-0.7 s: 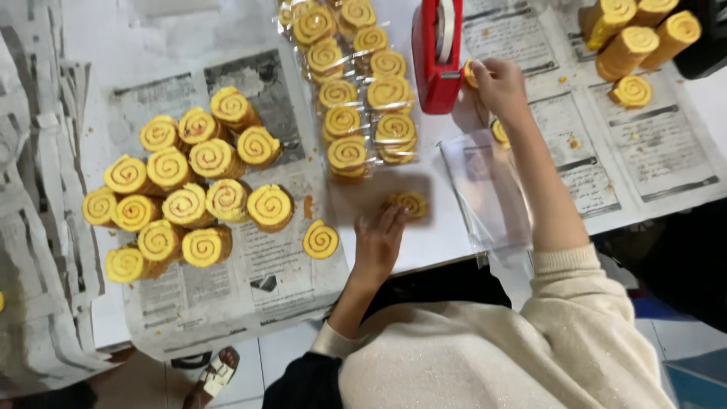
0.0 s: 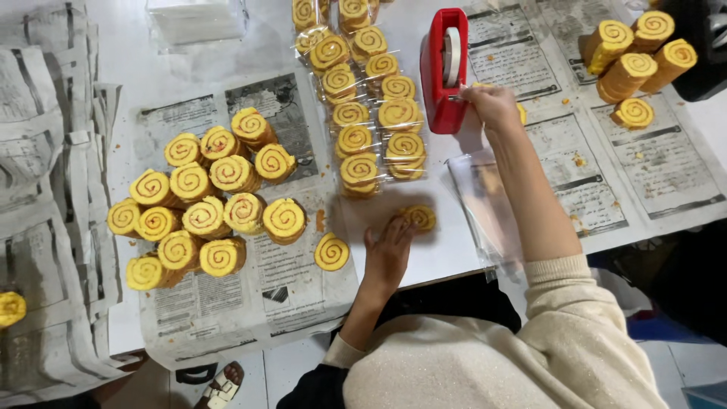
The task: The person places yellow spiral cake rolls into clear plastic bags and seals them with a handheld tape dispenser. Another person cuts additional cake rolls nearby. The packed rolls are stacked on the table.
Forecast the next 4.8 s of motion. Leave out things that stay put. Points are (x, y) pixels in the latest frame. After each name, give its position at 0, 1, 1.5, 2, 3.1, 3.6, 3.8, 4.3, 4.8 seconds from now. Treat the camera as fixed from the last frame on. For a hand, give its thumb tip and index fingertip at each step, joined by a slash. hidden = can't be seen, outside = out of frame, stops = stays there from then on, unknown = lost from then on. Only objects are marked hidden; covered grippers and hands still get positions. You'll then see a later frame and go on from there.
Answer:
yellow spiral cake slice in clear wrapper: (418, 218) (414, 213) (409, 212) (404, 210) (411, 185) (408, 193) stops
left hand: (407, 240)/(416, 224) (404, 237)/(417, 222) (402, 233)/(413, 219) (403, 236)/(417, 224) (422, 236)/(417, 210) (414, 233)/(388, 206) (413, 228)/(388, 199) (407, 248)/(383, 219) (419, 245)/(407, 220)
right hand: (459, 89)/(461, 95) (423, 208)/(427, 210) (420, 215)/(424, 216) (416, 212)/(422, 208) (475, 212)/(476, 205) (448, 217)/(447, 206) (422, 222)/(430, 196) (441, 224)/(444, 207) (478, 210)/(478, 206)

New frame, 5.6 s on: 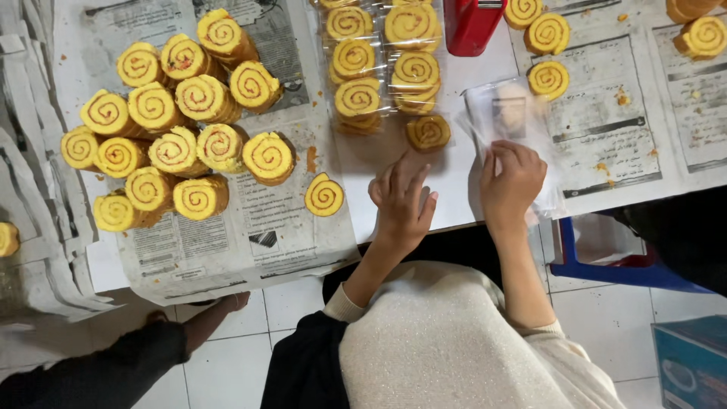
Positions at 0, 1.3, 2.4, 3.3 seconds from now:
yellow spiral cake slice: (324, 195) (326, 191) (392, 181) (385, 194)
clear plastic bag: (505, 142) (374, 187) (394, 189) (386, 197)
left hand: (438, 193)/(428, 166) (352, 198)/(321, 171) (397, 206)/(373, 164) (384, 207)/(367, 175)
right hand: (493, 151)/(492, 152) (384, 211)/(379, 192) (407, 234)/(408, 204) (402, 187)/(398, 186)

